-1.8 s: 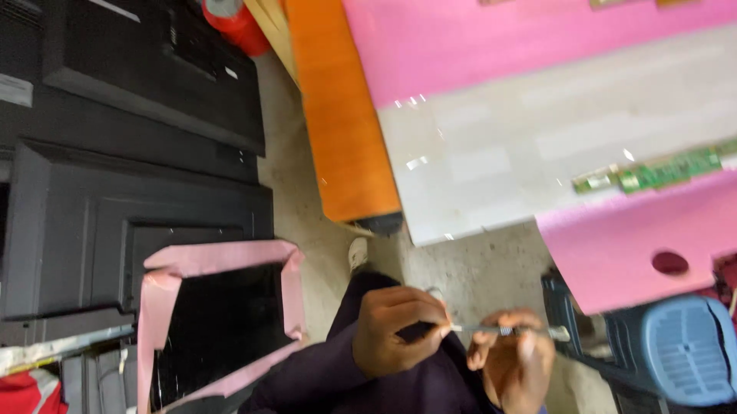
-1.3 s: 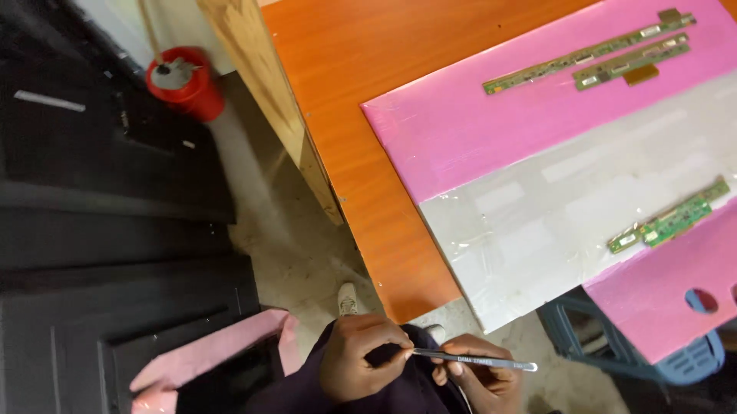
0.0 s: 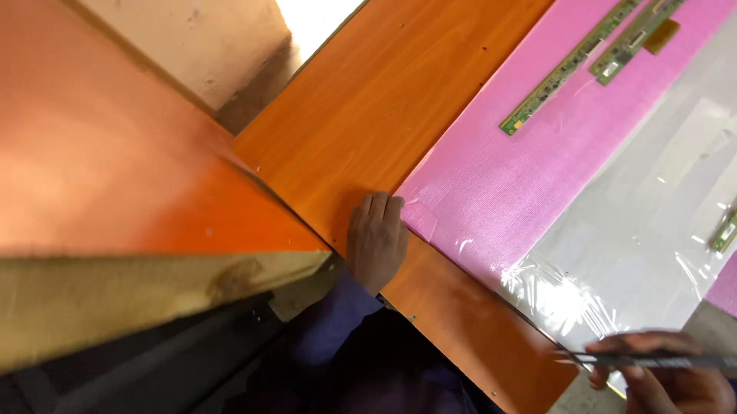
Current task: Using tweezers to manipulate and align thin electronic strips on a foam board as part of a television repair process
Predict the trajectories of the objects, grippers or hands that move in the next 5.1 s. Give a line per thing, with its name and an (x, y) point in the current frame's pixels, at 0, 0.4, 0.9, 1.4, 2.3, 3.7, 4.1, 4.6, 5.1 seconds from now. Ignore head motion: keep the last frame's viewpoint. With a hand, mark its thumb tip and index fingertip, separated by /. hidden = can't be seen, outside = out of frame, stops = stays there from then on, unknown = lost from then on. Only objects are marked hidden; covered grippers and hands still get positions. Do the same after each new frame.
black metal tweezers: (651, 360) (533, 206) (449, 162) (447, 166) (415, 164) (421, 166) (430, 167) (445, 163) (459, 169)
left hand: (396, 218)/(401, 209) (388, 204)/(389, 195) (379, 193)/(380, 188) (364, 202)/(372, 188) (356, 212)/(365, 191) (361, 210)/(369, 191) (364, 209)/(375, 188) (368, 207)/(384, 185) (385, 203)/(398, 182)
right hand: (624, 370)/(629, 349) (505, 219)/(502, 211) (437, 166)/(427, 170) (434, 173)/(428, 174) (403, 170)/(395, 175) (406, 175)/(399, 173) (421, 177)/(407, 172) (430, 173)/(424, 172) (443, 178)/(439, 174)

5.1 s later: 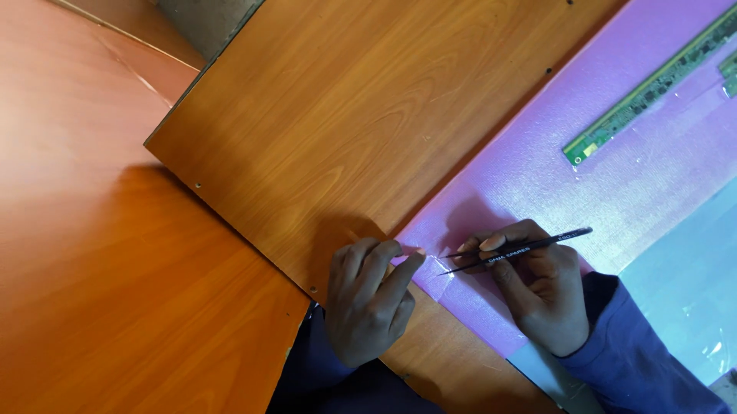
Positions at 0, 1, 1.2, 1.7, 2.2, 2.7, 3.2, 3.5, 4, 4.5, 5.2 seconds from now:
black metal tweezers: (516, 251) (527, 262) (524, 260) (534, 281) (533, 331) (534, 353) (546, 336) (491, 258) (456, 240) (613, 264) (545, 290)
left hand: (399, 283)/(420, 254) (429, 264)/(425, 262) (430, 263)/(426, 261) (431, 266)/(426, 263) (448, 284)/(458, 270) (451, 293)/(445, 299) (414, 307)/(418, 308) (406, 314)/(414, 305) (397, 306)/(404, 309) (418, 253)/(413, 250) (407, 242)/(405, 253)
right hand: (488, 259)/(483, 249) (503, 265)/(498, 256) (498, 262)/(494, 256) (510, 285)/(505, 278) (507, 326)/(503, 312) (507, 342)/(508, 336) (521, 329)/(506, 317) (465, 262)/(457, 255) (436, 248)/(425, 238) (576, 275)/(575, 258) (507, 294)/(507, 276)

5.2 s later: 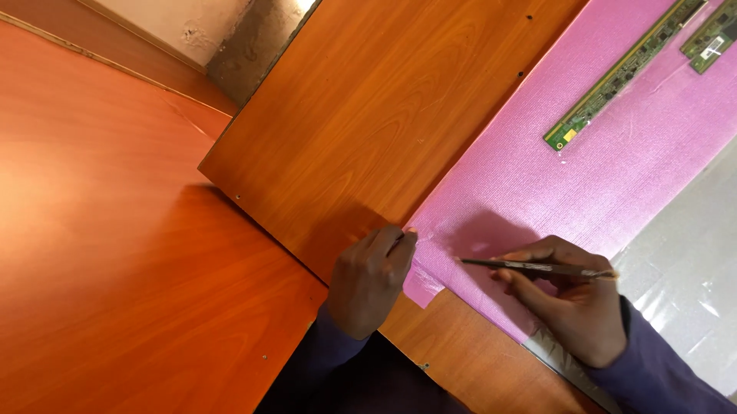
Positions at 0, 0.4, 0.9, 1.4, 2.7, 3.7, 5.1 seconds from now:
black metal tweezers: (537, 268) (522, 232) (591, 252) (661, 407) outside outside outside
left hand: (407, 234)/(406, 244) (396, 238)/(421, 229) (410, 244)/(422, 231) (518, 336)/(525, 328) (638, 282)/(690, 310) (519, 373)/(578, 354) (660, 142)/(721, 160)
right hand: (502, 275)/(501, 259) (495, 240)/(498, 232) (567, 258)/(559, 250) (638, 409)/(624, 393) outside outside outside

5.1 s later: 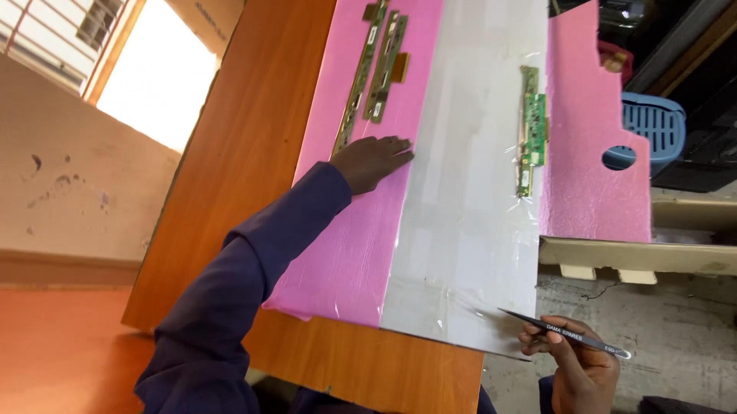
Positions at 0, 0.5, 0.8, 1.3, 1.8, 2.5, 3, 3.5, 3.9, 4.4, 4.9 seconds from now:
black metal tweezers: (564, 332) (520, 313) (489, 315) (416, 272) (408, 262) (406, 260) (404, 251) (405, 236) (415, 213) (415, 208) (419, 206)
left hand: (379, 162)/(412, 154) (368, 268)/(371, 227) (348, 336)/(348, 308) (369, 308)/(353, 277) (367, 300)/(356, 272) (367, 300)/(356, 272) (367, 300)/(355, 272) (365, 302)/(353, 273) (367, 310)/(353, 278) (387, 316)/(365, 283) (390, 314)/(366, 282)
right hand: (551, 334)/(545, 320) (526, 324)/(504, 302) (498, 319)/(482, 303) (423, 277)/(422, 268) (414, 264)/(419, 261) (406, 263)/(424, 265) (405, 252)/(421, 257) (401, 237)/(417, 237) (412, 217)/(425, 210) (424, 210)/(440, 203) (426, 210)/(440, 196)

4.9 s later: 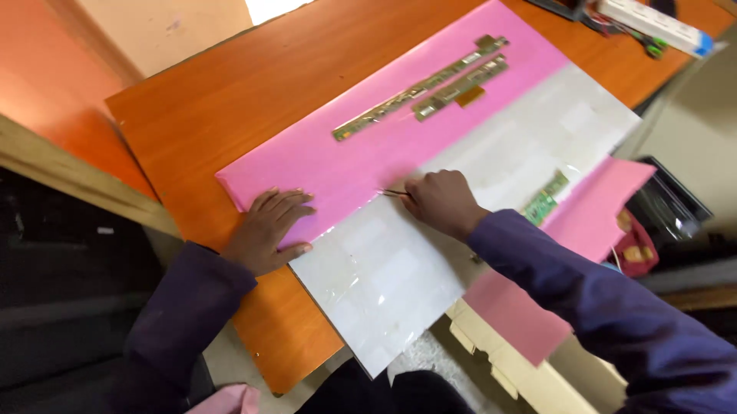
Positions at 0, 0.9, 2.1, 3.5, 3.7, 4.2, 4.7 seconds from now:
black metal tweezers: (402, 193) (414, 208) (414, 203) (421, 200) (427, 194) (472, 147) (523, 113)
left hand: (313, 247)/(315, 211) (362, 204)/(358, 204) (365, 203)/(360, 200) (366, 204)/(361, 199) (366, 202)/(361, 199) (364, 194)/(358, 200) (361, 178)/(359, 193)
right hand: (405, 199)/(423, 199) (398, 202)/(422, 207) (399, 197)/(425, 204) (404, 194)/(426, 201) (411, 184)/(433, 195) (462, 148)/(484, 154) (518, 115)/(533, 120)

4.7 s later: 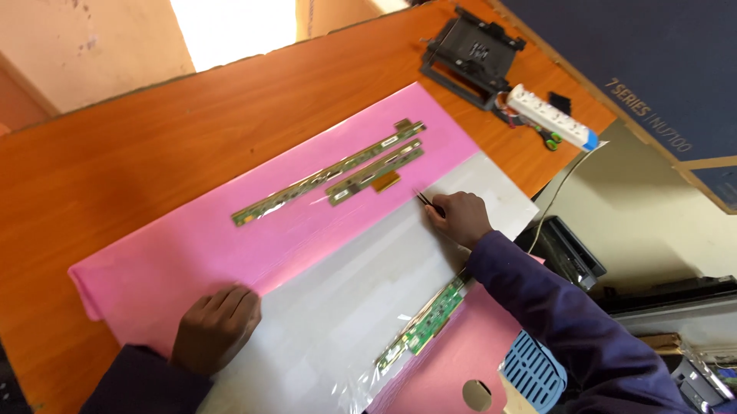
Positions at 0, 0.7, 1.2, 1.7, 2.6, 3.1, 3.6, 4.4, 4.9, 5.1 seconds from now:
black metal tweezers: (434, 207) (497, 167) (463, 177) (496, 157) (456, 315) outside outside (206, 375) (210, 356) (206, 353)
left hand: (249, 291)/(245, 311) (255, 289)/(253, 294) (257, 288)/(254, 294) (257, 291)/(254, 294) (255, 316)/(248, 318) (251, 323)/(272, 297) (216, 315)/(208, 332) (237, 320)/(222, 326) (229, 320)/(219, 327) (229, 319)/(218, 327)
right hand: (429, 209)/(444, 215) (490, 169)/(495, 174) (460, 180)/(468, 184) (492, 158)/(498, 160) unknown

